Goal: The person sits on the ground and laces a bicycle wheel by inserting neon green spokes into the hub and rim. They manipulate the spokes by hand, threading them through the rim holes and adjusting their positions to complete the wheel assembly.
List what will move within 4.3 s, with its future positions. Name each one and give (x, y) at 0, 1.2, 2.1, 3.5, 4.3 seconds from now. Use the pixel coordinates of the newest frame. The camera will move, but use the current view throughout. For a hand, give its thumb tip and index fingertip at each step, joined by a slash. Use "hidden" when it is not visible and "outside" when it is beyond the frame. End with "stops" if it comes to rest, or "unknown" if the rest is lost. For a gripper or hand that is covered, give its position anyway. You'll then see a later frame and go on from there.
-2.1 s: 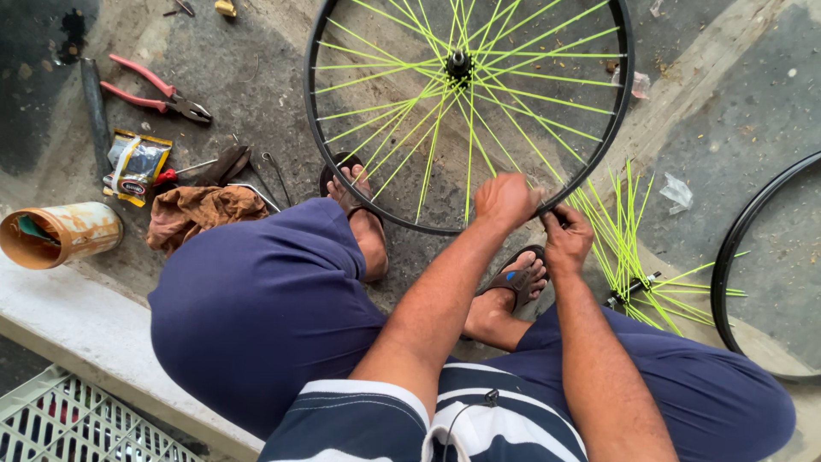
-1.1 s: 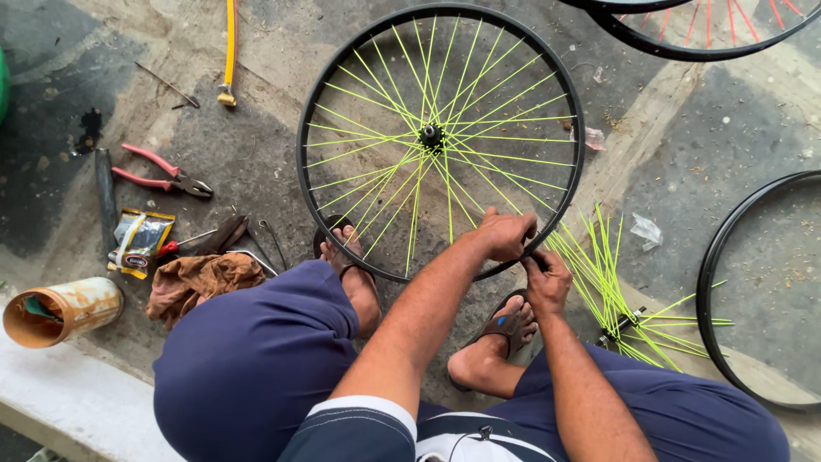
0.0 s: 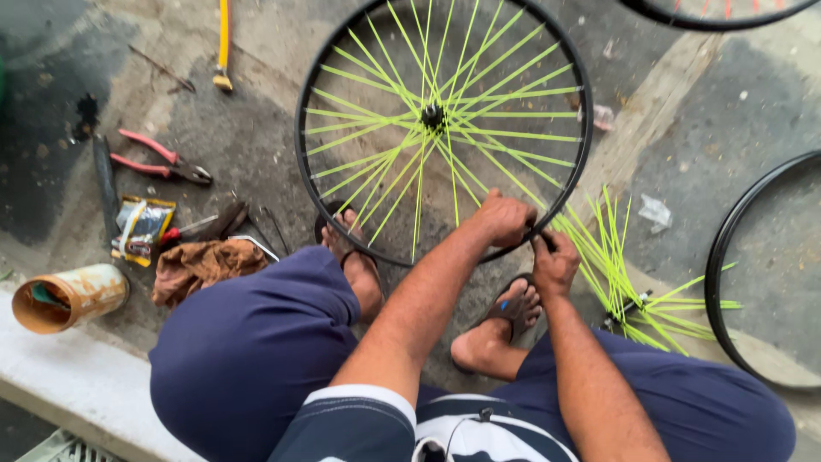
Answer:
left hand: (522, 234)/(527, 229) (521, 231)/(532, 222) (532, 228)/(535, 215) (525, 234)/(536, 216) (469, 203)/(444, 186)

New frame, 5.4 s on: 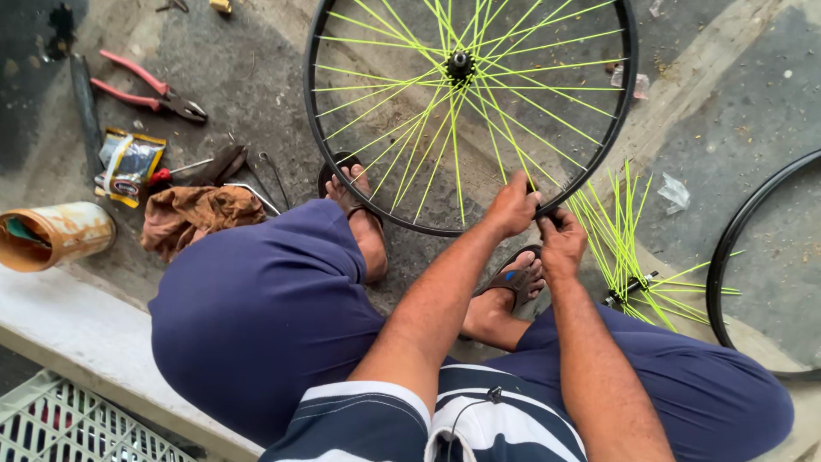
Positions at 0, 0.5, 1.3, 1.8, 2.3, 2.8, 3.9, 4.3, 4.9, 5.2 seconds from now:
black bicycle wheel with neon green spokes: (459, 65) (462, 65) (464, 64) (464, 67) (468, 70) (464, 66) (469, 67) (468, 65) (466, 72) (469, 82)
left hand: (539, 193)/(530, 185) (539, 192)/(531, 184) (544, 189)/(536, 182) (540, 210)/(553, 198) (550, 217)/(560, 196) (547, 209)/(560, 190) (548, 203)/(564, 194) (543, 205)/(560, 193) (453, 131)/(450, 111) (474, 133)/(457, 125)
right hand: (540, 216)/(544, 209) (542, 216)/(546, 211) (546, 211)/(551, 208) (546, 214)/(553, 210) (542, 219)/(551, 215) (545, 215)/(554, 212) (556, 226)/(555, 221) (558, 221)/(561, 215) (545, 219)/(544, 209) (543, 226)/(542, 215)

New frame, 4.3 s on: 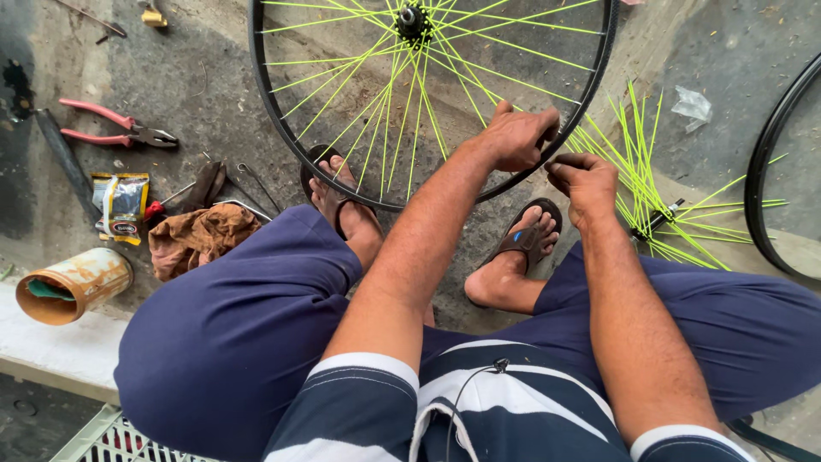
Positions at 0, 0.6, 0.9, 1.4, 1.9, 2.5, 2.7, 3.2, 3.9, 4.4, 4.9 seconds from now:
black bicycle wheel with neon green spokes: (412, 26) (413, 34) (419, 43) (401, 30) (389, 30) (400, 28) (401, 30) (403, 37) (399, 33) (400, 35) (400, 45)
left hand: (531, 152)/(547, 134) (415, 102)/(406, 83) (438, 98)/(419, 94) (440, 73)/(435, 82) (431, 62)/(423, 68) (440, 105)/(432, 103) (423, 126)/(410, 96) (454, 148)/(429, 130) (501, 160)/(490, 159) (520, 137)/(509, 140) (520, 135)/(509, 138)
right hand: (554, 162)/(556, 155) (542, 163)/(539, 152) (542, 171)/(538, 159) (542, 214)/(546, 205) (538, 208)/(543, 198) (539, 209)/(548, 201) (541, 213)/(548, 209) (544, 208)/(552, 198) (525, 215)/(526, 208) (524, 216)/(526, 206) (547, 166)/(550, 155)

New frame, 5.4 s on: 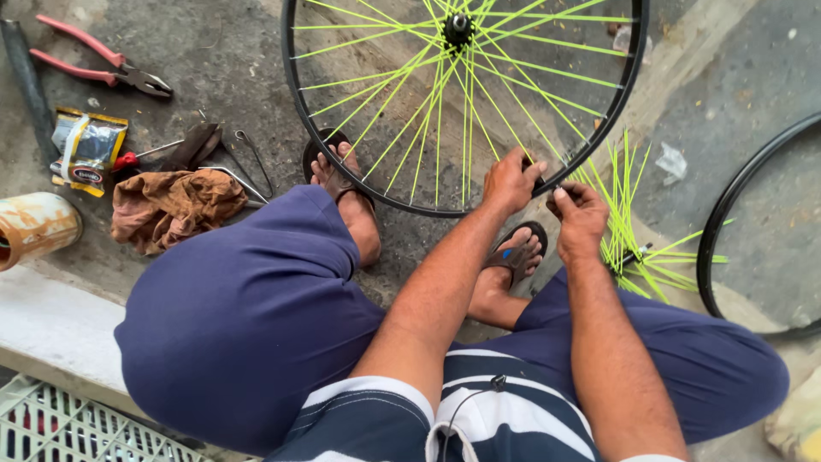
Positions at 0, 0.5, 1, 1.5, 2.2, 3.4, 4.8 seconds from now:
left hand: (545, 165)/(532, 164) (547, 167)/(534, 168) (546, 168)/(532, 168) (545, 167)/(531, 165) (548, 167)/(532, 168) (548, 191)/(562, 168) (559, 178)/(567, 169)
right hand: (559, 191)/(564, 184) (549, 196)/(553, 190) (549, 196)/(553, 190) (544, 201)/(548, 192) (549, 196)/(553, 190) (555, 195)/(560, 189) (554, 194)/(564, 187)

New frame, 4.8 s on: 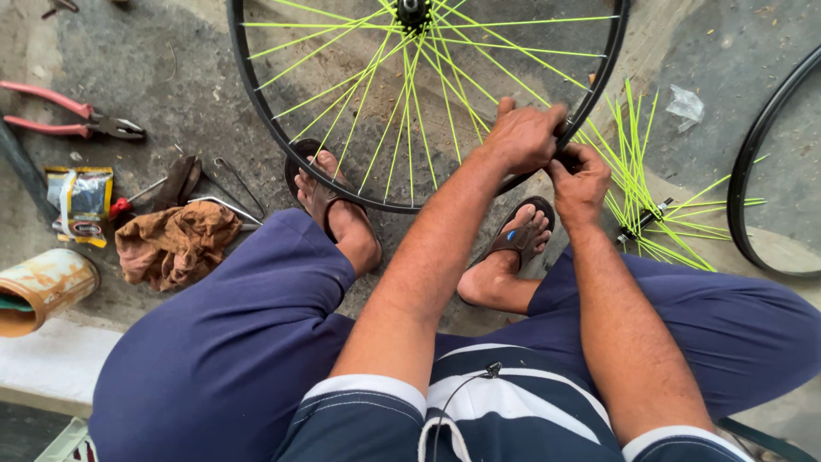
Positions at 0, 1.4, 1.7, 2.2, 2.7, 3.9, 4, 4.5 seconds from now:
black bicycle wheel with neon green spokes: (414, 15) (433, 48) (414, 32) (431, 45) (426, 67) (424, 42) (422, 43) (417, 45)
left hand: (548, 142)/(555, 129) (551, 163)/(538, 162) (487, 142)/(479, 133) (493, 154)/(467, 136) (497, 199)/(483, 191) (533, 173)/(525, 165) stops
right hand: (547, 159)/(557, 148) (625, 320)/(632, 314) (622, 258)/(632, 249) (619, 236)/(625, 225) (695, 278)/(703, 267) (543, 191)/(546, 183) stops

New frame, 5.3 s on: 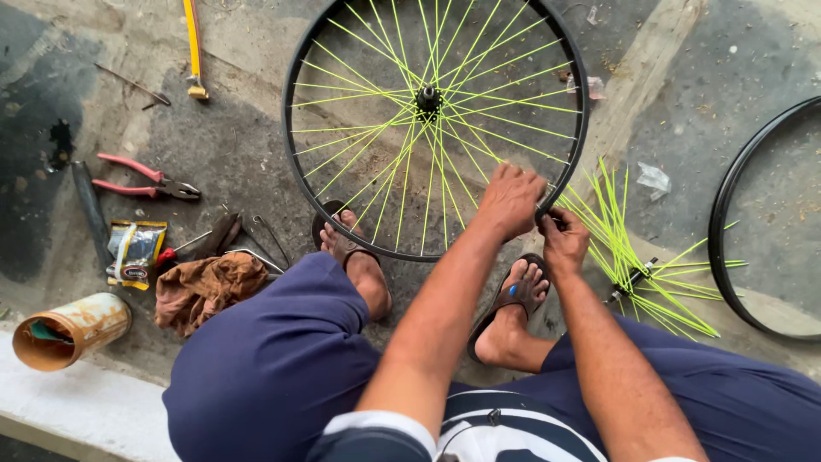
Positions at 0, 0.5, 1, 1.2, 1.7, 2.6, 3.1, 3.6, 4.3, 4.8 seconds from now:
black bicycle wheel with neon green spokes: (428, 101) (424, 101) (426, 102) (425, 108) (426, 110) outside outside stops
bare black bicycle rim: (786, 221) (786, 221) (786, 221) (786, 221) (786, 221) (786, 221) (786, 221) (768, 238) outside (453, 175)
left hand: (531, 203)/(535, 193) (534, 213)/(537, 196) (535, 210)/(539, 194) (536, 212)/(540, 195) (532, 214)/(543, 199) (495, 129)/(488, 124) (490, 157)/(485, 153) (336, 317)/(328, 293) (400, 381)/(396, 368) (553, 449)/(529, 422)
right hand: (544, 220)/(546, 213) (532, 222)/(539, 216) (531, 221)/(542, 213) (529, 223)/(541, 214) (557, 210)/(561, 198) outside/(800, 21) (685, 141)/(696, 134) (745, 269)/(757, 278) outside (575, 375)/(553, 371)

